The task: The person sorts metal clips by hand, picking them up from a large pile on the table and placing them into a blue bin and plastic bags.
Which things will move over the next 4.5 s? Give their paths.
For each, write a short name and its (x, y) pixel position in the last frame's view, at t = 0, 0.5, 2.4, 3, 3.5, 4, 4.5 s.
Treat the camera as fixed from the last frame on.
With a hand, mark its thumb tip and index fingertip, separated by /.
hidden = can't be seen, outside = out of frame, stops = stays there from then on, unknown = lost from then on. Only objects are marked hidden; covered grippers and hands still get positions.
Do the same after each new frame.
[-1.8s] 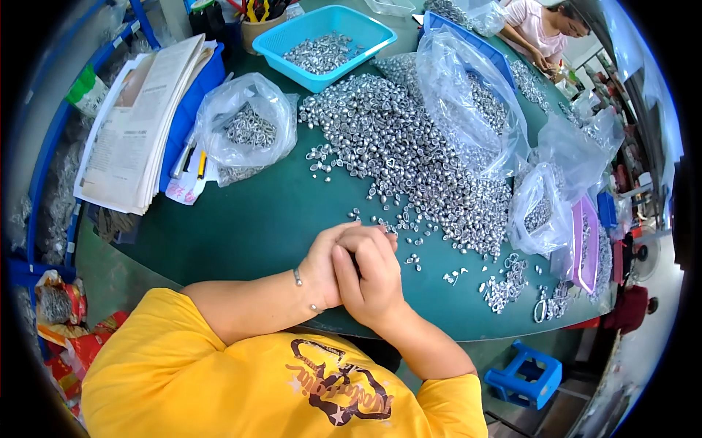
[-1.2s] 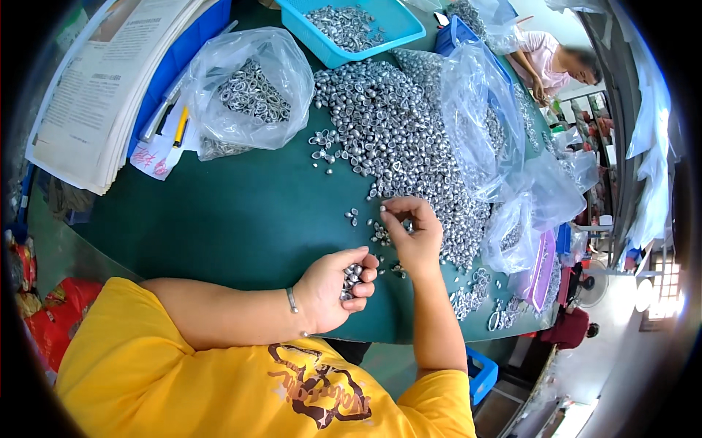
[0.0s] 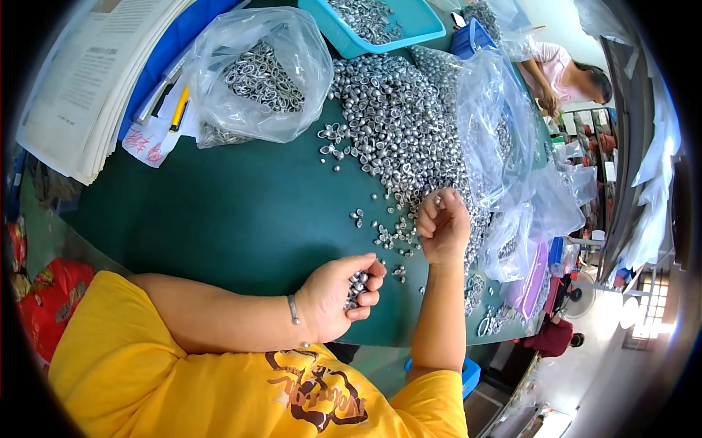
small bunch of silver metal clips: (438, 203) hidden (408, 170) (403, 183) hidden hidden hidden
right hand: (436, 198)/(439, 200) (407, 196)/(409, 197) (399, 163)/(398, 158) (388, 160)/(382, 154) (376, 153)/(367, 144) (352, 139)/(348, 136) (333, 151)/(334, 143)

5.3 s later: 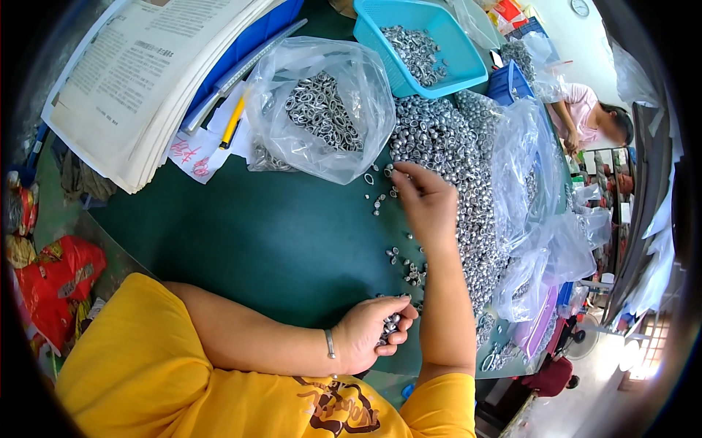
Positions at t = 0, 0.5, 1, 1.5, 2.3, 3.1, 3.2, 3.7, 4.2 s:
handful of silver metal clips: (389, 328) (389, 329) (389, 328) (388, 327) (389, 327) (382, 326) (381, 323) (375, 310) (361, 289)
small bunch of silver metal clips: hidden hidden hidden hidden (433, 208) (443, 236) (444, 239) (449, 257) hidden
left hand: (404, 297)/(408, 316) (405, 298)/(409, 317) (405, 298)/(409, 317) (404, 297)/(408, 315) (404, 297)/(409, 315) (399, 296)/(402, 314) (399, 295)/(402, 312) (391, 280)/(397, 297) (375, 255)/(399, 259)
right hand: (401, 173)/(400, 171) (397, 169)/(395, 161) (399, 170)/(401, 163) (398, 177)/(401, 168) (407, 193)/(406, 186) (418, 195)/(416, 189) (403, 196)/(407, 188) (459, 236)/(454, 234) (407, 276)/(406, 265)

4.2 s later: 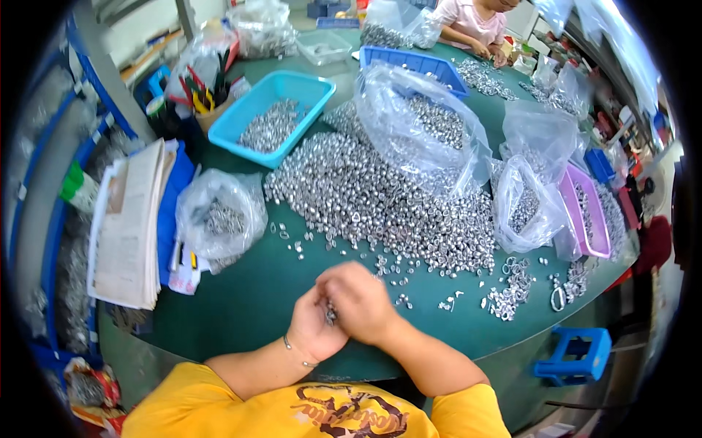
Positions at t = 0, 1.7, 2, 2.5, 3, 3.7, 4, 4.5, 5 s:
left hand: (327, 283)/(346, 275) (333, 268)/(334, 262) (337, 256)/(338, 255) (350, 271)/(351, 267) (351, 268)/(355, 261) (359, 269)/(360, 263) (361, 271)/(363, 268) (356, 269)/(359, 265) (372, 267)/(369, 264)
right hand: (338, 285)/(328, 277) (401, 267)/(401, 266) (431, 242)/(428, 238) (408, 260)/(408, 257) (414, 260)/(412, 259) (391, 269)/(393, 264) (402, 258)/(397, 259) (396, 259)/(395, 258) (389, 270)/(386, 267)

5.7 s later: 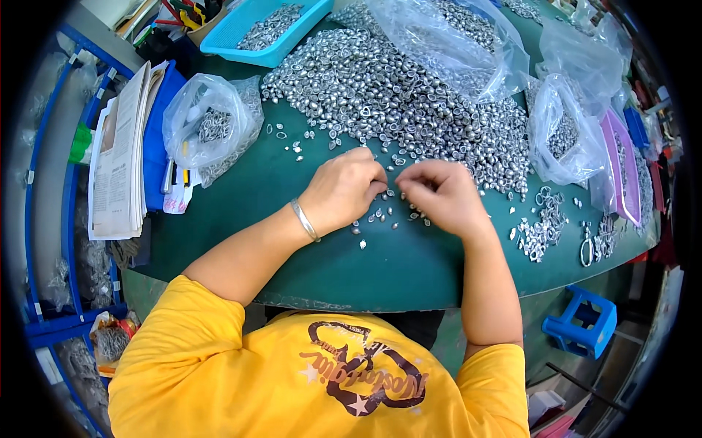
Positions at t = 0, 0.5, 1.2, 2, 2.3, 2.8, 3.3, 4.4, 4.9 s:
handful of silver metal clips: hidden hidden hidden (355, 174) (356, 178) (357, 185) hidden (389, 202) hidden
left hand: (380, 185)/(381, 179) (385, 190)/(386, 183) (378, 191)/(379, 184) (381, 181)/(377, 180) (381, 209)/(379, 200) (385, 182)/(383, 181) (397, 214)/(393, 207) (404, 190)/(407, 188) (430, 194)/(429, 194)
right hand: (408, 185)/(402, 181) (423, 180)/(420, 178) (395, 199)/(395, 195) (398, 216)/(398, 206) (423, 182)/(419, 187) (424, 220)/(425, 212) (444, 218)/(447, 215) (478, 202)/(477, 197) (434, 224)/(439, 218)

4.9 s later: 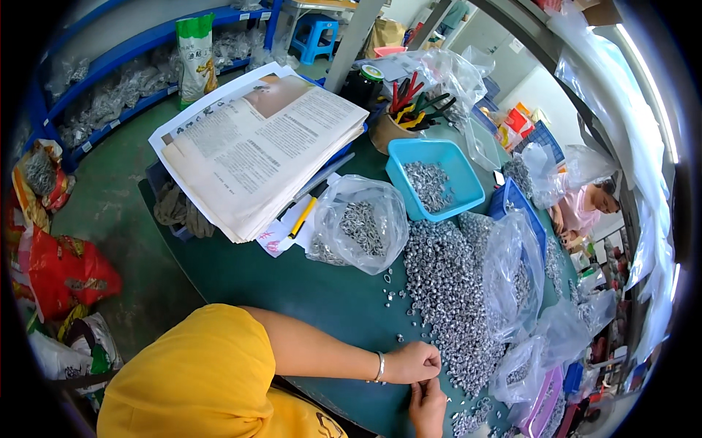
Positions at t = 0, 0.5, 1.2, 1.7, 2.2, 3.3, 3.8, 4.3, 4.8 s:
handful of silver metal clips: hidden hidden hidden (415, 350) hidden hidden (424, 329) hidden hidden
left hand: (438, 372)/(434, 371) (437, 369)/(435, 367) (409, 374)/(415, 373) (429, 346)/(429, 350) (421, 362)/(423, 358) (447, 324)/(446, 324) (431, 341)/(430, 339) (415, 326)/(417, 321) (431, 308)/(424, 312)
right hand: (415, 386)/(420, 384) (424, 387)/(425, 385) (411, 388)/(415, 385) (430, 370)/(431, 368) (435, 367)/(434, 365) (464, 364)/(461, 365) (446, 363)/(449, 359) (442, 350)/(438, 349) (449, 336)/(440, 336)

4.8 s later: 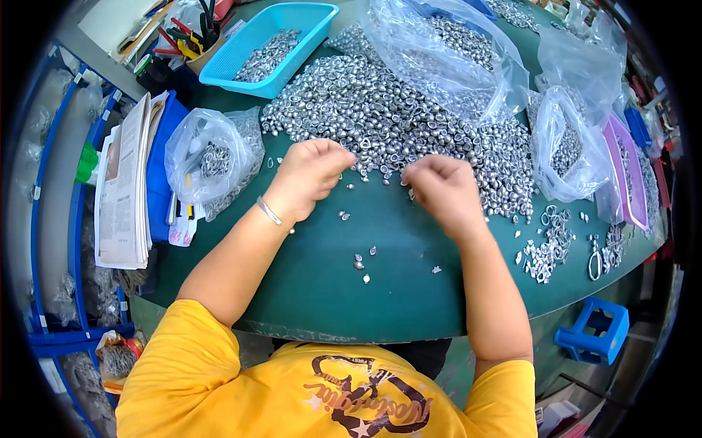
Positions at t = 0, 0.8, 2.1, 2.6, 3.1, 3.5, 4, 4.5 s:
handful of silver metal clips: hidden hidden hidden (306, 173) (305, 184) (304, 192) hidden hidden
left hand: (352, 159)/(351, 169) (353, 190)/(351, 181) (351, 177)/(344, 175) (309, 135)/(319, 150) (340, 214)/(342, 205) (332, 193)/(332, 187) (325, 196)/(324, 188) (253, 143)/(267, 151)
right hand: (411, 171)/(404, 177) (392, 178)/(396, 174) (370, 172)/(377, 170) (381, 172)/(386, 167) (362, 209)/(361, 205) (383, 184)/(379, 193) (383, 245)/(380, 241) (372, 252)/(364, 246)

